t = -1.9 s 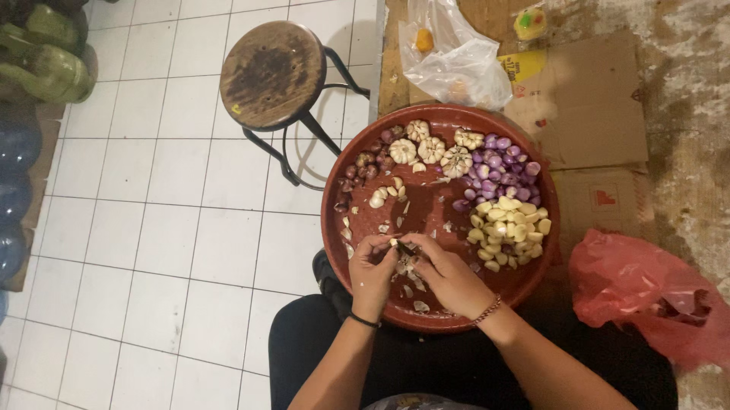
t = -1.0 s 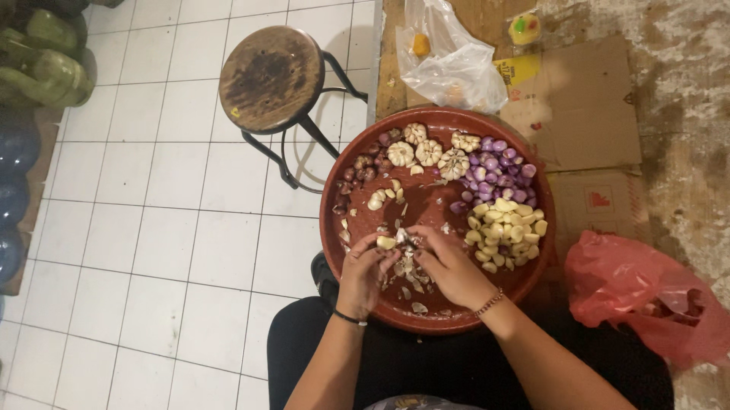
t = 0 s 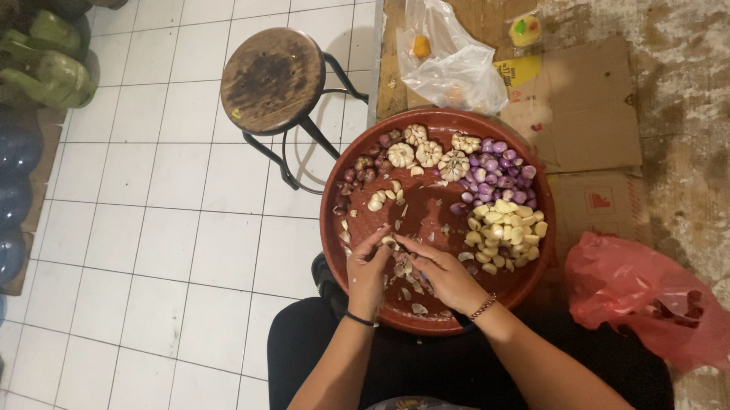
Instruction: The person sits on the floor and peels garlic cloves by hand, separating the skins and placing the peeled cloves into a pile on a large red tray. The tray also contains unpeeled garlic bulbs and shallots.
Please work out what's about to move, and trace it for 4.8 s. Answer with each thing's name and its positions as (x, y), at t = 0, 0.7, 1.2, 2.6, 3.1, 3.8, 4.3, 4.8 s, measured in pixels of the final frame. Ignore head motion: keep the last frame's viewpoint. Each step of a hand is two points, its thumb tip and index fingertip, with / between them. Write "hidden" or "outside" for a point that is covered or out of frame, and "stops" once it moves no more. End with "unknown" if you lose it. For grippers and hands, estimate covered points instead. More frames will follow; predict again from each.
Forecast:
blue and black utility knife: (431, 280) (444, 290) (451, 295) (436, 292) (436, 296) (434, 292) (440, 286) (439, 284)
garlic clove: (388, 240) (389, 239) (505, 215) hidden hidden hidden hidden hidden
garlic clove: hidden hidden hidden (390, 235) (400, 243) (404, 245) (409, 243) (411, 244)
left hand: (388, 244)/(389, 227) (385, 244)/(384, 229) (505, 220)/(504, 200) (390, 239)/(387, 231) (399, 247)/(396, 240) (399, 251)/(397, 245) (406, 255)/(406, 249) (408, 256)/(405, 251)
right hand: (414, 259)/(398, 239) (406, 284)/(384, 263) (400, 303)/(402, 297) (420, 254)/(403, 238) (416, 252)/(403, 242) (417, 249)/(407, 248) (424, 241)/(411, 231) (423, 242)/(416, 250)

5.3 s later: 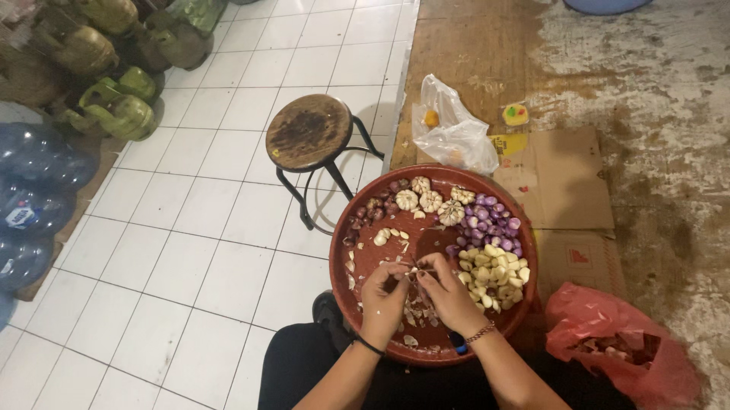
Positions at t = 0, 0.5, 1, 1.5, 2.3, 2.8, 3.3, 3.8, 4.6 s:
garlic clove: (412, 270) (410, 270) (410, 268) (398, 263) (397, 262) (397, 263) (396, 265) (398, 262) (397, 259)
left hand: (406, 278)/(406, 270) (404, 274)/(404, 265) (411, 281)/(410, 261) (396, 270)/(401, 257) (395, 272)/(397, 258) (395, 270)/(396, 257) (399, 272)/(400, 257) (398, 271)/(397, 262) (394, 262)/(396, 253)
right hand: (420, 273)/(417, 272) (425, 272)/(417, 274) (427, 272)/(417, 274) (439, 267)/(430, 262) (414, 292)/(404, 260) (414, 285)/(406, 261) (419, 284)/(405, 267) (417, 289)/(407, 264) (420, 285)/(410, 256)

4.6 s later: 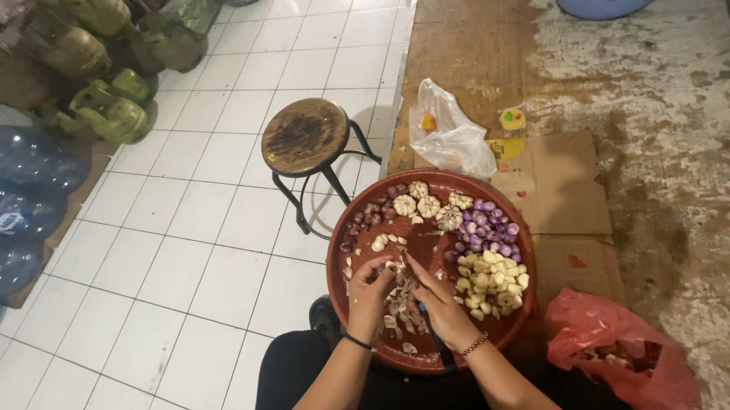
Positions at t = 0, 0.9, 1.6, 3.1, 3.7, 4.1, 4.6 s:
blue and black utility knife: (428, 319) (425, 314) (432, 308) (429, 314) (430, 313) (426, 310) (441, 348)
garlic clove: (394, 264) (395, 267) (370, 262) (399, 275) (386, 270) stops
left hand: (391, 268)/(392, 259) (390, 271)/(391, 262) (368, 268)/(367, 254) (395, 282)/(397, 270) (381, 275)/(384, 263) (387, 277)/(394, 265) (386, 276)/(389, 268)
right hand: (417, 290)/(407, 261) (413, 285)/(405, 261) (425, 282)/(418, 259) (414, 293)/(408, 274) (415, 289)/(408, 269) (408, 294)/(398, 263) (395, 340)/(384, 307)

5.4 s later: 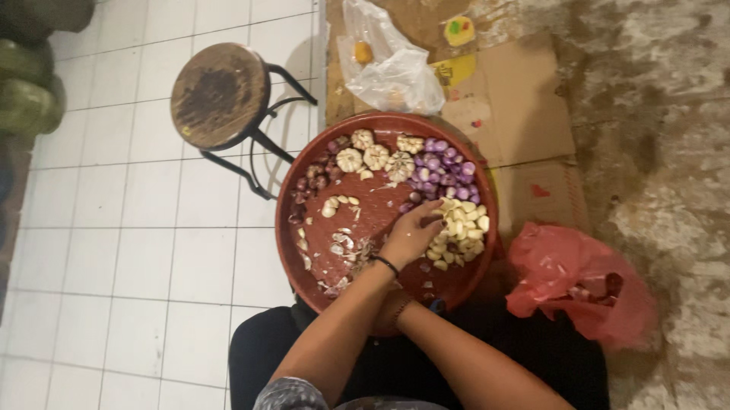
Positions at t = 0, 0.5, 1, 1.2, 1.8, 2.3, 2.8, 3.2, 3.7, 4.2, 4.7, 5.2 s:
blue and black utility knife: (403, 300) (397, 310) (397, 305) (388, 303) (356, 374) (352, 389) (357, 383) (366, 370) (361, 379) (366, 369) (363, 367) (362, 363)
garlic clove: hidden hidden (355, 205) (327, 228) (312, 325) (310, 339) (319, 336) (326, 331) (323, 338) (334, 329) (328, 329) (326, 328)
left hand: (443, 222)/(443, 203) (358, 208)/(362, 199) (354, 208)/(355, 199) (329, 231)/(332, 224) (310, 332)/(314, 317) (308, 344)/(311, 329) (318, 336)/(318, 327) (321, 336)/(321, 328) (321, 335)/(322, 328) (333, 330)/(333, 322) (326, 326)/(326, 319) (329, 332)/(325, 323)
right hand: (349, 322)/(351, 307) (340, 323)/(339, 314) (350, 316)/(346, 304) (345, 303)/(343, 294) (334, 356)/(326, 327) (330, 371)/(320, 340) (331, 362)/(326, 335) (344, 349)/(339, 327) (331, 359)/(326, 338) (339, 337)/(339, 324) (335, 346)/(333, 326) (336, 338)/(337, 322)

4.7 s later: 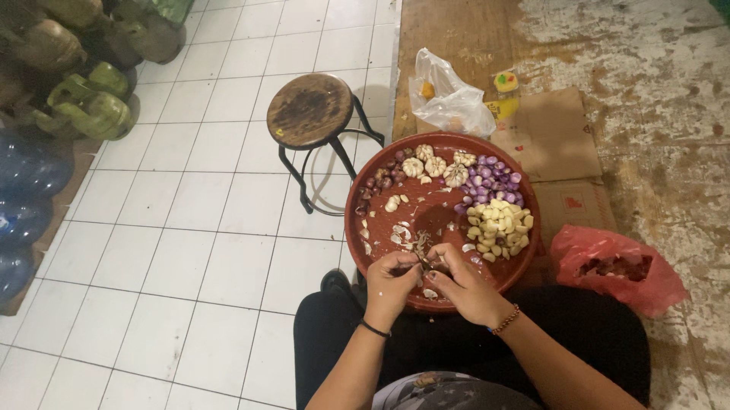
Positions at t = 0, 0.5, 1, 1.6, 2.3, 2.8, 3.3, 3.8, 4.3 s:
blue and black utility knife: (455, 293) (454, 291) (448, 278) (450, 263) (452, 261) (453, 255) (448, 256) (442, 253) (442, 254)
garlic clove: (423, 265) (422, 263) (415, 248) (423, 228) (430, 226) (428, 225) (423, 224) (406, 219) (412, 220)
left hand: (419, 266)/(418, 260) (424, 268)/(421, 260) (414, 255)/(410, 247) (418, 233)/(417, 225) (425, 233)/(423, 227) (418, 231)/(423, 222) (421, 230)/(424, 220) (402, 224)/(405, 212) (410, 223)/(413, 212)
right hand: (432, 275)/(429, 261) (433, 269)/(432, 259) (424, 255)/(419, 249) (431, 233)/(427, 231) (437, 230)/(431, 229) (439, 226)/(431, 225) (437, 225)/(429, 226) (422, 241)/(418, 226) (423, 239)/(421, 223)

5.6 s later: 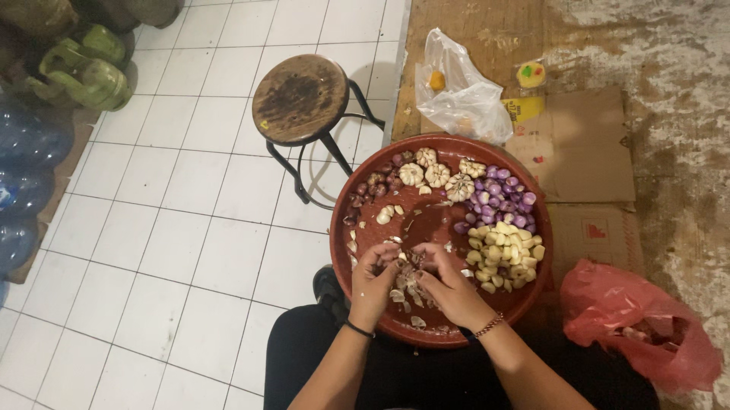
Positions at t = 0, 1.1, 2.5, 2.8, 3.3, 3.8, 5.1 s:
right hand: (420, 276)/(417, 257) (424, 271)/(413, 258) (419, 274)/(417, 252) (420, 270)/(417, 252) (424, 273)/(415, 242) (423, 269)/(414, 240) (427, 266)/(420, 233)

